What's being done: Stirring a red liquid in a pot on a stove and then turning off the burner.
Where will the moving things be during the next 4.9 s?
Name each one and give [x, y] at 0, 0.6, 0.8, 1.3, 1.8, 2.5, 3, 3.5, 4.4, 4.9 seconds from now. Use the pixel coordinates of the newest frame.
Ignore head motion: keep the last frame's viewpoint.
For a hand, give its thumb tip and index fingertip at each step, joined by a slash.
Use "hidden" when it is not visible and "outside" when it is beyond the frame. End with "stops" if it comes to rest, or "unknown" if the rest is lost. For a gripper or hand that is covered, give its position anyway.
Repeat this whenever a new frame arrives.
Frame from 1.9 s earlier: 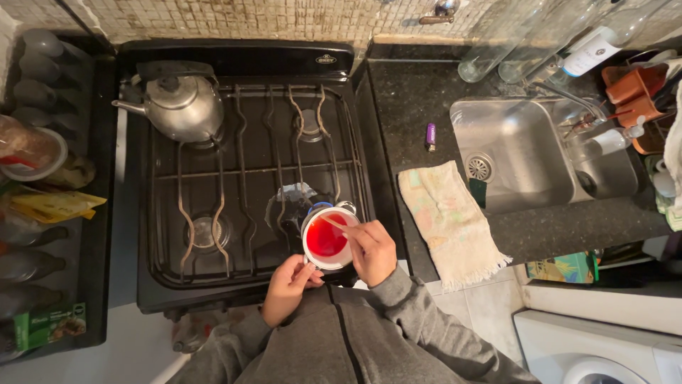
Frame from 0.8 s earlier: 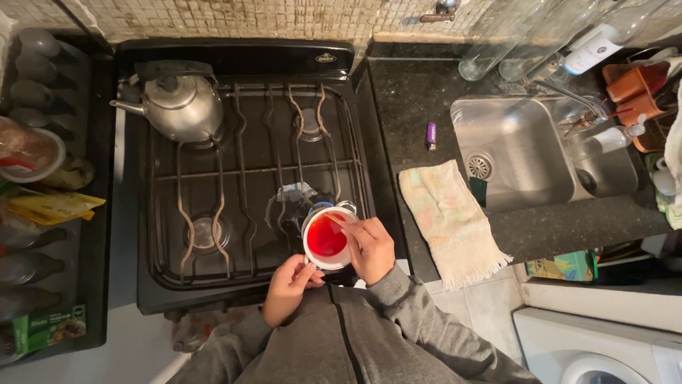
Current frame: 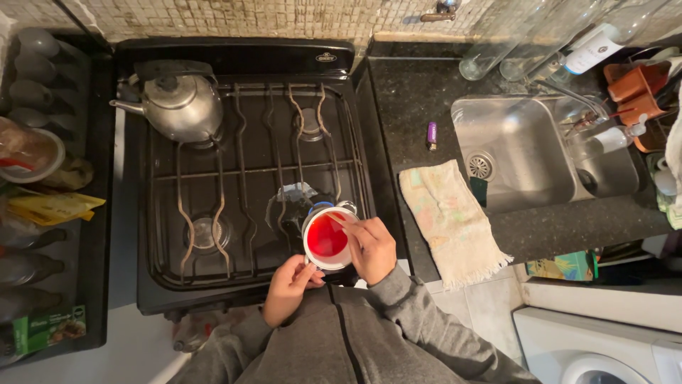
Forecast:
wooden stirring stick: [341, 221] [339, 222] [338, 226] [339, 223] [335, 224] [340, 223] [341, 223] [338, 222] [338, 238] [340, 231]
right hand: [350, 234]/[346, 225] [349, 236]/[344, 226] [351, 241]/[344, 230] [349, 237]/[344, 228] [348, 238]/[342, 230] [351, 240]/[346, 230] [353, 240]/[347, 230] [349, 240]/[344, 230] [349, 249]/[346, 241] [349, 247]/[346, 238]

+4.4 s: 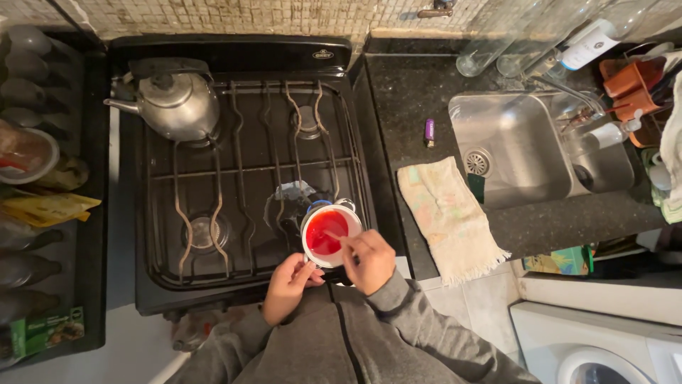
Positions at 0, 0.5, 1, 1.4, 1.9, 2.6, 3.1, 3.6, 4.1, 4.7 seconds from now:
wooden stirring stick: [337, 237] [338, 229] [346, 240] [347, 238] [336, 250] [342, 239] [340, 253] [337, 246] [334, 233] [344, 245]
right hand: [347, 248]/[344, 239] [347, 246]/[345, 237] [354, 248]/[350, 242] [353, 245]/[351, 239] [348, 259]/[341, 253] [352, 245]/[348, 238] [354, 273]/[350, 266] [349, 268]/[344, 259] [343, 254]/[338, 246] [351, 261]/[347, 253]

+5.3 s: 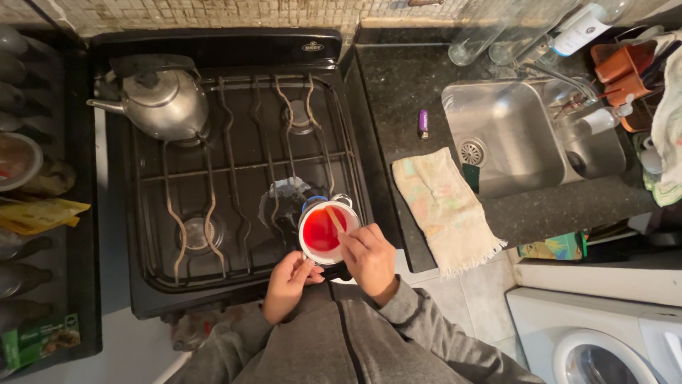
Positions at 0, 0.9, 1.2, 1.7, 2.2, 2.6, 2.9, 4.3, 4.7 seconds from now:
wooden stirring stick: [336, 221] [337, 234] [320, 246] [341, 221] [331, 251] [323, 226] [331, 234] [333, 234] [333, 222]
right hand: [345, 243]/[339, 234] [344, 257]/[341, 247] [337, 262]/[332, 254] [351, 239]/[351, 230] [344, 267]/[340, 260] [336, 246]/[331, 237] [342, 254]/[341, 246] [347, 246]/[341, 237] [346, 237]/[340, 228]

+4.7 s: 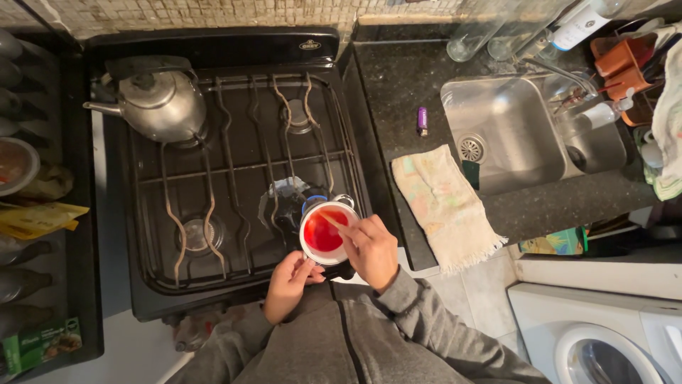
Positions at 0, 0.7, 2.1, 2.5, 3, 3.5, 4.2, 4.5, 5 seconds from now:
small white enamel pot: [329, 233] [329, 233] [329, 232] [329, 231] [329, 232] [330, 231] [331, 232] [329, 229] [320, 220]
wooden stirring stick: [334, 221] [335, 231] [349, 227] [329, 249] [328, 223] [348, 228] [345, 244] [345, 226] [315, 237]
right hand: [346, 236]/[340, 227] [348, 240]/[343, 232] [356, 237]/[351, 232] [341, 259]/[337, 252] [341, 237]/[335, 228] [355, 237]/[351, 234] [352, 251]/[350, 247] [355, 238]/[352, 231] [328, 242]/[322, 235]

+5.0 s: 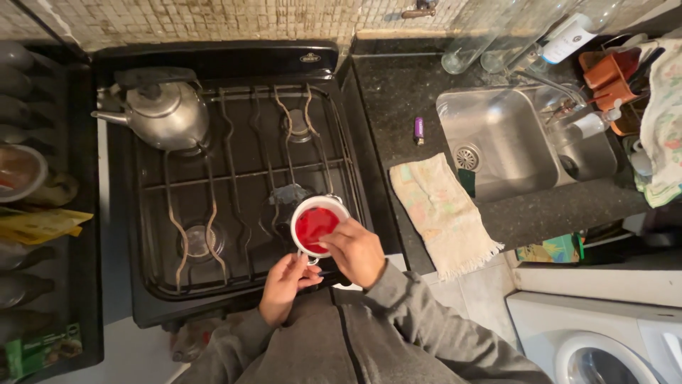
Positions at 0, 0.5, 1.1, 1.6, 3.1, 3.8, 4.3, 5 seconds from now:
small white enamel pot: [320, 226] [324, 228] [321, 230] [324, 231] [324, 237] stops
wooden stirring stick: [315, 241] [341, 233] [341, 225] [352, 234] [335, 237] [341, 249] [340, 255] [325, 245]
right hand: [328, 246]/[322, 239] [351, 236]/[347, 234] [355, 234]/[354, 227] [366, 242]/[364, 234] [351, 249]/[344, 241] [360, 275]/[355, 264] [356, 277]/[352, 268] [344, 268]/[338, 257]

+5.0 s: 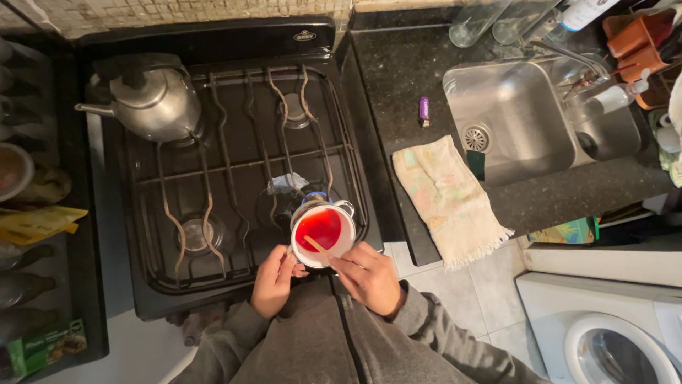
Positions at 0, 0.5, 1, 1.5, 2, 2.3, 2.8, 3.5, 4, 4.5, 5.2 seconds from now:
wooden stirring stick: [318, 246] [321, 225] [324, 245] [331, 236] [332, 217] [343, 241] [335, 249] [325, 231] [335, 247] [333, 250] [329, 220]
right hand: [339, 270]/[331, 259] [336, 245]/[328, 232] [342, 263]/[335, 253] [344, 257]/[340, 246] [345, 236]/[341, 228] [357, 257]/[352, 248] [349, 264]/[347, 261] [338, 249]/[333, 240] [349, 265]/[346, 258] [348, 270]/[344, 261] [340, 241]/[335, 233]

